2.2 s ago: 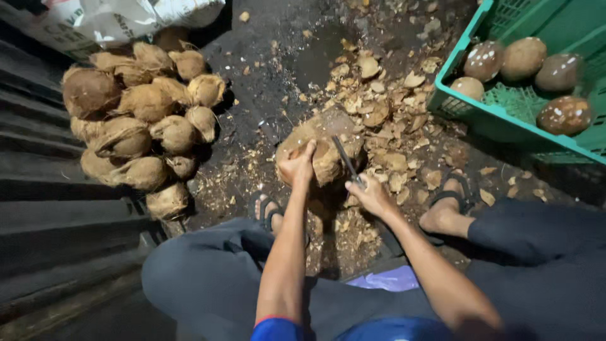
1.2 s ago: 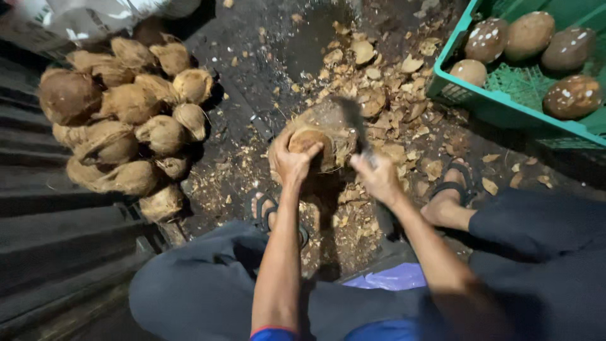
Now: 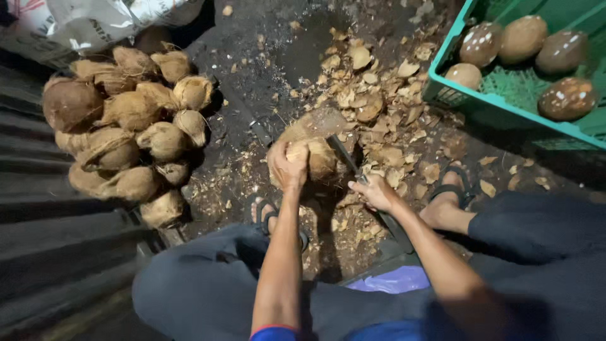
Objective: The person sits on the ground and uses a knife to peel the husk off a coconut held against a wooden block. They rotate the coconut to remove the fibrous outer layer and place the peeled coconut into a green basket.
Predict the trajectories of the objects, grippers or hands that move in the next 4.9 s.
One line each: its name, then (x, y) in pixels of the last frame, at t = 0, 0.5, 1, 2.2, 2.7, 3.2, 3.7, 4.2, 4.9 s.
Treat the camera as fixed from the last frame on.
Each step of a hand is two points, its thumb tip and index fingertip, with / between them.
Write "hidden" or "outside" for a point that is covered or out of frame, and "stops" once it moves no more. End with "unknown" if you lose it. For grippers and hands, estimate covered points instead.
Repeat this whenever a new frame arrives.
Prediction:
fibrous brown coconut: (309, 159) (311, 159) (309, 154) (306, 152) (304, 157) (303, 163) (296, 161) (297, 161) (305, 160)
cleaver-style knife: (352, 167) (396, 119) (369, 135) (363, 139) (365, 138) (364, 141) (381, 152) stops
piece of coconut husk: hidden hidden hidden hidden hidden hidden (331, 165) (321, 171) (404, 233)
left hand: (309, 140)/(292, 137) (311, 143)/(290, 138) (305, 140)/(289, 139) (294, 137)/(285, 138) (295, 138)/(287, 135) (298, 148)/(279, 136) (302, 148)/(270, 152) (312, 150)/(278, 151) (327, 162)/(291, 143)
right hand: (352, 181)/(360, 190) (377, 141)/(377, 150) (352, 156)/(360, 174) (353, 159)/(363, 176) (352, 161)/(360, 173) (352, 148)/(362, 130) (322, 171)/(325, 157) (327, 185)/(330, 172) (385, 218)/(388, 207)

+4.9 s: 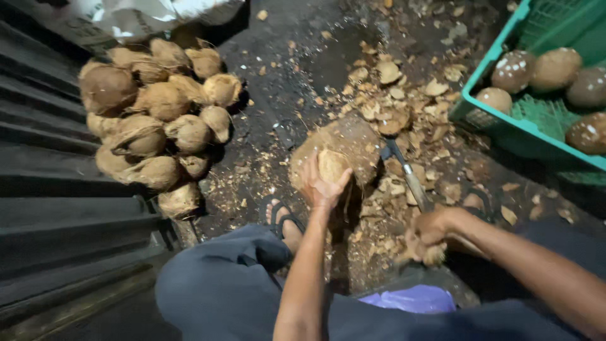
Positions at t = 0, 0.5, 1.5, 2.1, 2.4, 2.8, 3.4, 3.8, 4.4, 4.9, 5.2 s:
fibrous brown coconut: (329, 169) (330, 167) (328, 164) (340, 162) (342, 162) (344, 160) (345, 161) (345, 157) (346, 156) (344, 160) (342, 159)
cleaver-style knife: (405, 169) (405, 169) (408, 154) (390, 177) (411, 152) (423, 142) (377, 171) (382, 164) (413, 142) (427, 145) (379, 159)
left hand: (352, 172)/(317, 150) (350, 180)/(312, 152) (328, 147)/(307, 142) (333, 144)/(326, 143) stops
right hand: (406, 234)/(408, 223) (412, 125)/(424, 108) (408, 181)/(419, 169) (388, 202)/(395, 190) (398, 184)/(404, 186) (401, 175)/(400, 178) (382, 185)/(381, 192) (380, 185)/(384, 194) (386, 169)/(388, 186) (390, 171)/(391, 183) (374, 185)/(380, 195)

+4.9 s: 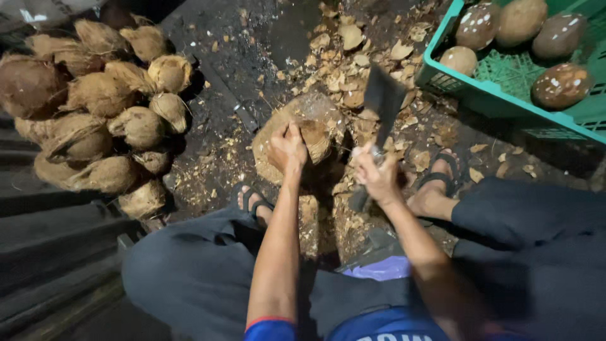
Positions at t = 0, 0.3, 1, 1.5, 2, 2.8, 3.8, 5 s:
cleaver-style knife: (383, 123) (337, 140) (351, 139) (365, 123) (380, 126) (358, 125) (354, 141) (369, 135)
left hand: (294, 123)/(290, 125) (292, 125)/(288, 126) (289, 128)/(282, 129) (281, 130)/(279, 133) (285, 129)/(281, 131) (283, 130)/(277, 134) (297, 131)/(280, 128) (285, 126)/(280, 129)
right hand: (351, 151)/(353, 165) (337, 167)/(345, 177) (340, 162)/(349, 169) (358, 150)/(360, 158) (351, 152)/(353, 167) (345, 155)/(352, 173) (354, 169)/(356, 165) (346, 165)/(347, 170)

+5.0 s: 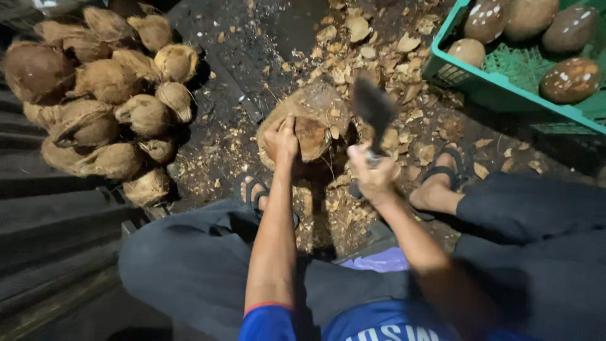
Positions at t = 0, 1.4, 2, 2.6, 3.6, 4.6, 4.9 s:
cleaver-style knife: (375, 125) (349, 126) (352, 125) (329, 138) (335, 143) (335, 147) (358, 118)
left hand: (291, 116)/(286, 119) (289, 115)/(284, 118) (288, 113)/(285, 119) (288, 115)/(286, 120) (292, 118)/(288, 118) (300, 124)/(283, 124) (295, 121)/(282, 125)
right hand: (351, 154)/(352, 159) (345, 152)/(349, 163) (340, 149)/(346, 157) (335, 160)/(344, 169) (343, 165)/(350, 172) (341, 170)/(348, 177) (346, 154)/(353, 166)

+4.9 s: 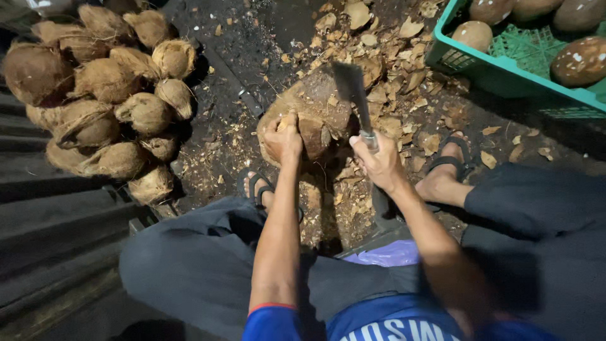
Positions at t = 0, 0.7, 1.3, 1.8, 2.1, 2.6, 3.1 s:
cleaver-style knife: (359, 109) (347, 120) (336, 125) (328, 131) (340, 119) (338, 125) (342, 130)
right hand: (347, 147)/(355, 158) (352, 150)/(356, 150) (343, 147)/(348, 155) (336, 154)/(342, 158) (337, 145)/(344, 154) (341, 150)/(349, 161) (347, 155)/(357, 165)

